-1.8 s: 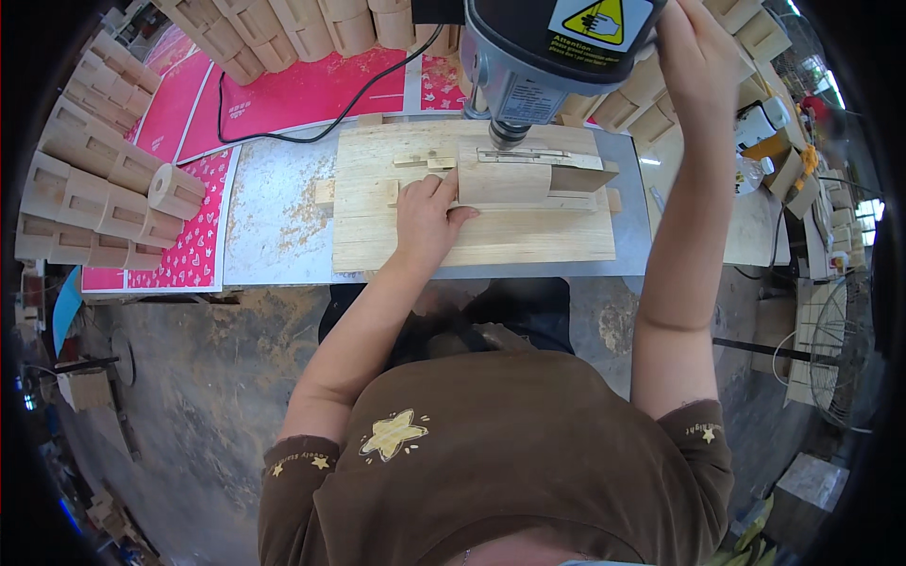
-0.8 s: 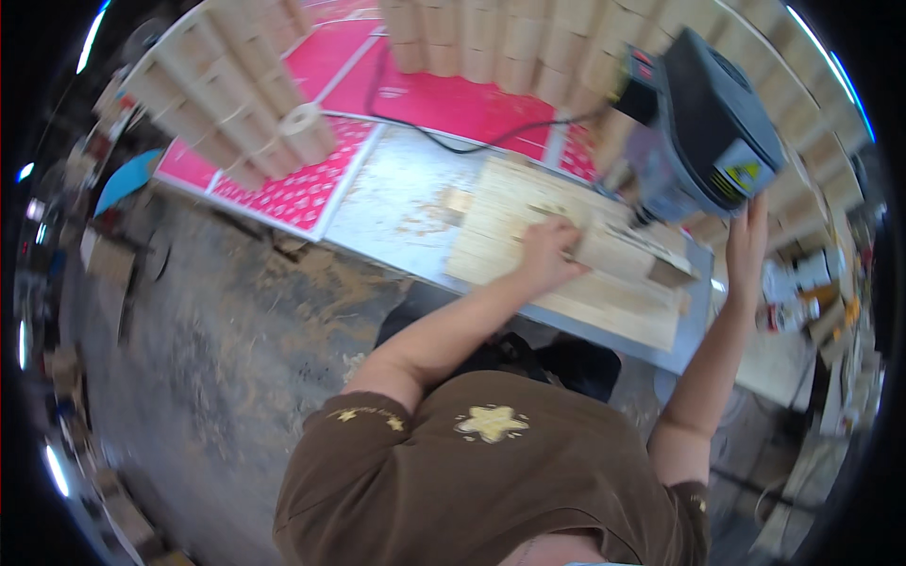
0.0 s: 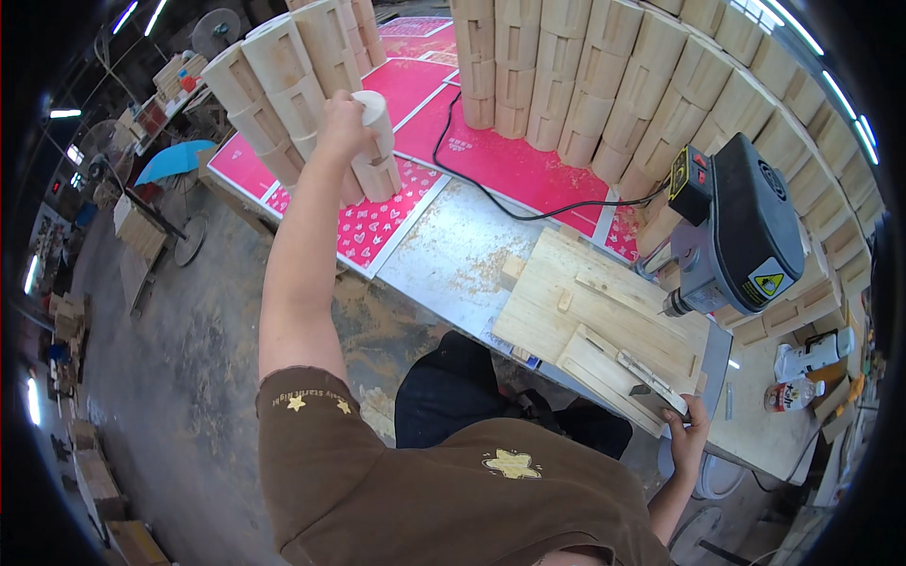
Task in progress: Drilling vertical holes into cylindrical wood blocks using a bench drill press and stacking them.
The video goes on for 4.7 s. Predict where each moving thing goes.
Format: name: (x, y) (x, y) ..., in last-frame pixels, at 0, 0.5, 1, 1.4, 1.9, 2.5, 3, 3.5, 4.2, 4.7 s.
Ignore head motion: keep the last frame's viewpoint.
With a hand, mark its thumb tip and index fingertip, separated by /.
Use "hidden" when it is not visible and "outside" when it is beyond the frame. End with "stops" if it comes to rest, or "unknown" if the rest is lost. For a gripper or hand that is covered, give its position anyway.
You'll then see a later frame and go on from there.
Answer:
slotted cylindrical wood block: hidden hidden outside outside outside outside outside (575, 46) (483, 227) (543, 325)
slotted cylindrical wood block: hidden hidden hidden hidden hidden hidden outside (505, 9) (425, 206) (435, 222)
wooden drilling jig with guide strip: (623, 379) (619, 385) (618, 384) (615, 387) (605, 374) (611, 370) (620, 376) (632, 364) stops
left hand: (375, 138)/(369, 116) (368, 120)/(364, 109) outside outside outside outside outside unknown
right hand: (665, 415)/(677, 403) (660, 423)/(672, 411) (657, 425)/(670, 412) (649, 434)/(661, 421) (651, 431)/(662, 418) (652, 432)/(662, 416) (649, 427)/(664, 415) (666, 413)/(677, 399) (670, 401)/(680, 386) (672, 388)/(680, 373)

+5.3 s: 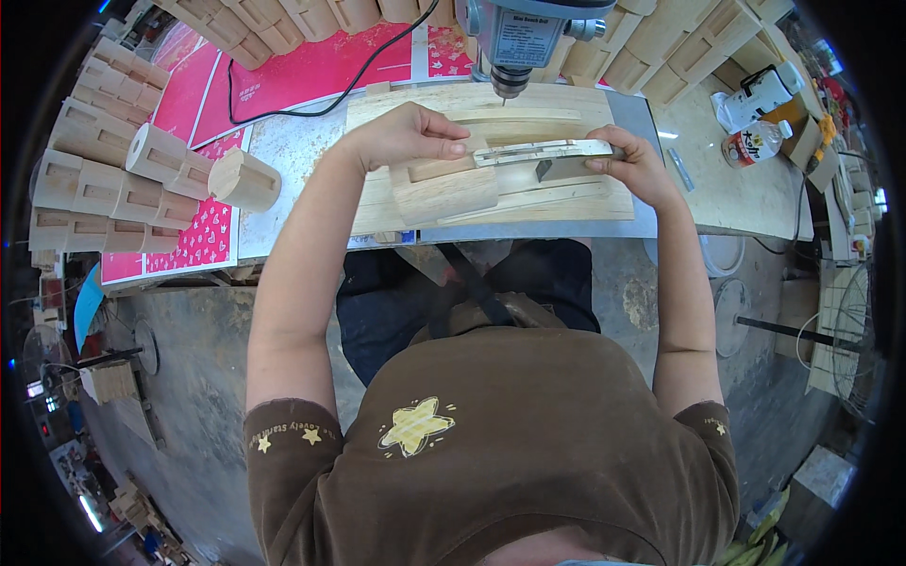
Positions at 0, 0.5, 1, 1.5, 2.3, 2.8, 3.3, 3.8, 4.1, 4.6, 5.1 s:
slotted cylindrical wood block: (443, 181) (473, 175) (486, 132) (488, 130) (488, 135) (512, 131) (514, 135) (521, 132) (501, 134) (393, 180) (495, 155)
wooden drilling jig with guide strip: (538, 173) (537, 177) (539, 134) (543, 136) (544, 139) (566, 137) (565, 139) (578, 140) (557, 136) (523, 178) (550, 164)
metal drill press feed lever: hidden hidden hidden hidden (604, 78) outside (600, 74) hidden hidden hidden hidden
left hand: (462, 148)/(462, 137) (482, 227)/(425, 179) (465, 178)/(436, 133) (460, 175)/(440, 132) (461, 177)/(440, 133) (482, 171)/(469, 131) (483, 174)/(469, 135) (494, 167)/(479, 137) (477, 172)/(461, 145) (362, 175)/(361, 185) (473, 175)/(447, 161)
right hand: (587, 166)/(583, 148) (572, 182)/(590, 147) (556, 140)/(577, 107) outside (597, 111)/(594, 111) outside (584, 115)/(582, 114) outside (573, 116)/(579, 99) (576, 168)/(581, 149) (573, 166)/(576, 140)

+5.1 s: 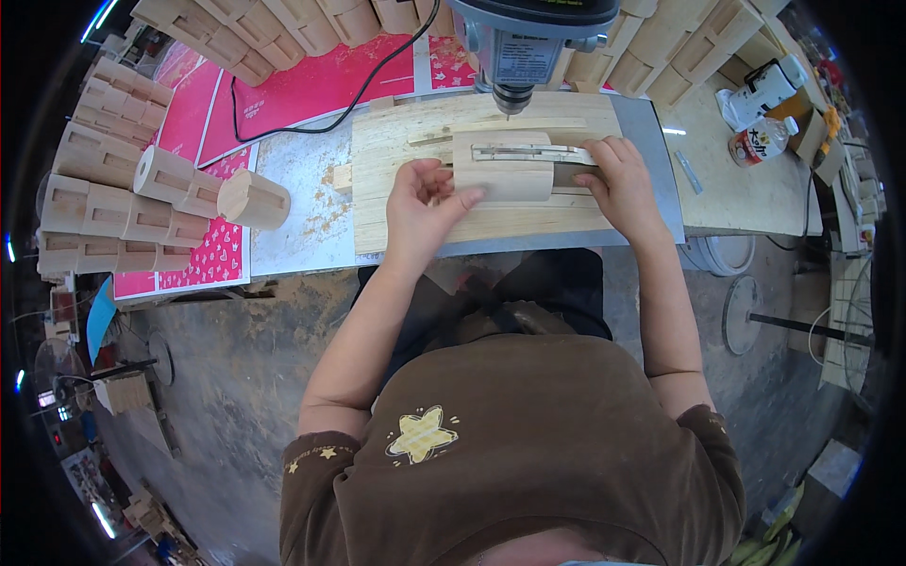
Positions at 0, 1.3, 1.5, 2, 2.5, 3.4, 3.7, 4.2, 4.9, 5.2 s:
slotted cylindrical wood block: (503, 167) (485, 145) (486, 145) (521, 145) (511, 148) (492, 153) (386, 199) (491, 190) (489, 144) (488, 144)
wooden drilling jig with guide strip: (558, 174) (543, 149) (544, 148) (577, 150) (568, 152) (552, 156) (532, 191) (550, 193) (545, 149) (547, 149)
metal drill press feed lever: hidden (613, 66) (605, 79) (604, 82) (603, 84) hidden hidden hidden hidden hidden
left hand: (480, 189)/(454, 175) (464, 191)/(442, 151) (465, 191)/(442, 151) (494, 184)/(478, 144) unknown
right hand: (581, 175)/(583, 149) (620, 111)/(612, 91) (593, 127)/(588, 110) outside (590, 128)/(586, 120) (583, 153)/(586, 132) (586, 179)/(588, 155) (563, 186)/(566, 161) (592, 98)/(598, 65) unknown

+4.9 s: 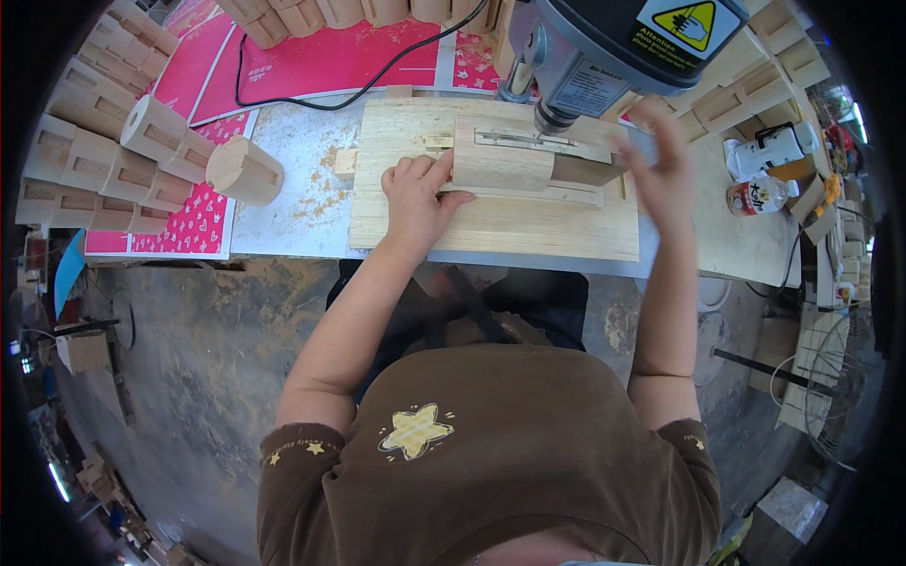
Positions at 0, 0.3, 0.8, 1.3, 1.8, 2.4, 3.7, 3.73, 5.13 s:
slotted cylindrical wood block: (504, 154) (502, 154) (497, 153) (519, 156) (530, 159) (540, 158) (108, 102) (112, 98) (111, 116)
wooden drilling jig with guide strip: (559, 170) (561, 170) (556, 167) (576, 170) (587, 174) (597, 175) (517, 233) (518, 232) (521, 224)
metal drill press feed lever: hidden hidden (653, 119) (706, 58) (657, 122) hidden hidden hidden hidden
left hand: (467, 200)/(454, 152) (467, 199)/(457, 152) (464, 198)/(456, 153) (481, 197)/(472, 153) (495, 199)/(486, 154) (508, 198)/(493, 153) (113, 105)/(97, 89) (113, 100)/(95, 92) (182, 130)/(184, 118)

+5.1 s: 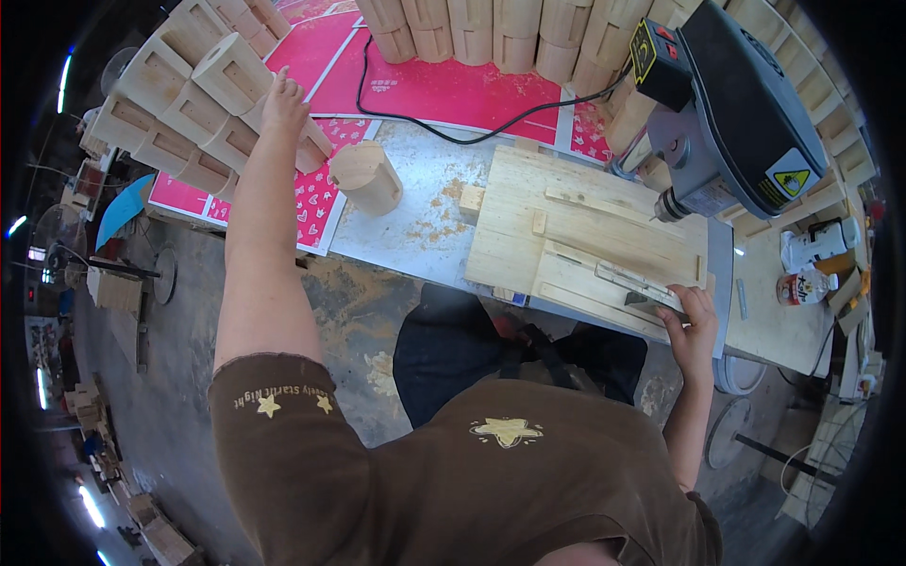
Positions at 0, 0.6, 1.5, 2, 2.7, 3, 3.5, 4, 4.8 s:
slotted cylindrical wood block: (367, 178) (364, 173) (546, 272) (546, 270) (587, 274) (612, 272) (610, 222) (605, 225) (568, 227)
wooden drilling jig with guide strip: (612, 289) (610, 288) (630, 288) (627, 290) (636, 291) (651, 290) (653, 246) (651, 248) (610, 240)
left hand: (296, 115)/(299, 104) (396, 175)/(329, 159) (563, 278)/(577, 234) (576, 265)/(579, 246) (504, 165)/(516, 163) (563, 259)/(555, 251) (579, 264)/(570, 206) (573, 258)/(568, 215) (550, 247)/(546, 227)
right hand: (663, 311)/(672, 291) (664, 309)/(673, 288) (668, 285)/(672, 263) (668, 290)/(673, 267) (650, 293)/(658, 270) (663, 294)/(674, 271) (660, 244)/(670, 219) (806, 155)/(797, 140) (676, 252)/(692, 245)

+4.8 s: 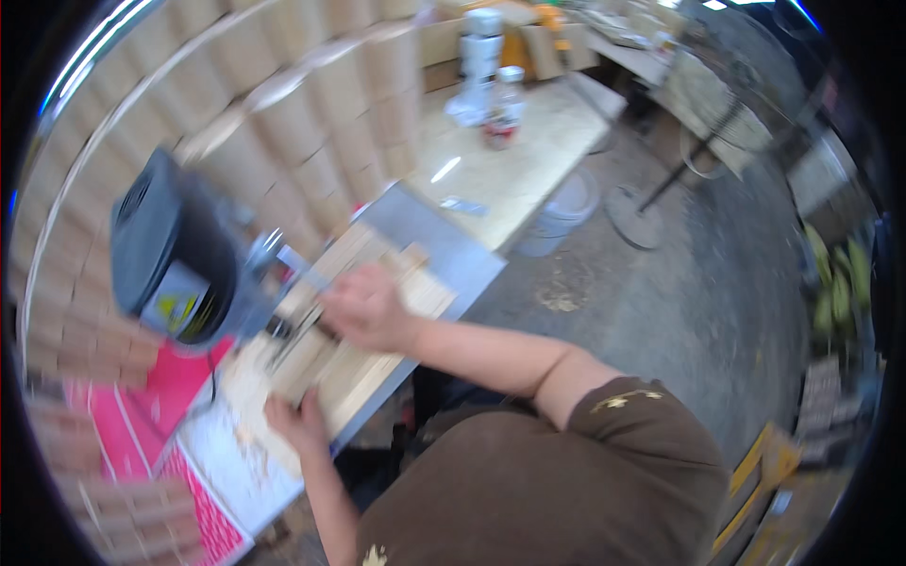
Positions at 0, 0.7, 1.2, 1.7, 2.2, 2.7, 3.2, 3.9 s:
slotted cylindrical wood block: (304, 364) (304, 338) (304, 339) (321, 332) (308, 355) (298, 425) (336, 353) (309, 339)
wooden drilling jig with guide strip: (334, 328) (352, 294) (364, 272) (362, 286) (350, 319) (362, 359) (372, 326) (344, 310)
metal drill press feed lever: (297, 265) (299, 266) (300, 267) (251, 220) hidden hidden hidden hidden
left hand: (312, 389)/(293, 385) (319, 369)/(299, 358) (322, 365)/(302, 356) (331, 366)/(311, 365) (316, 395)/(292, 385) (264, 434)/(284, 446) (346, 395)/(307, 384) (328, 379)/(282, 364)
right hand: (332, 314)/(327, 301) (213, 209)/(238, 214) (322, 311)/(329, 304) (204, 156)/(219, 156) (370, 292)/(356, 273) (383, 317)/(368, 299) (383, 314)/(362, 296) (318, 188)/(307, 148)

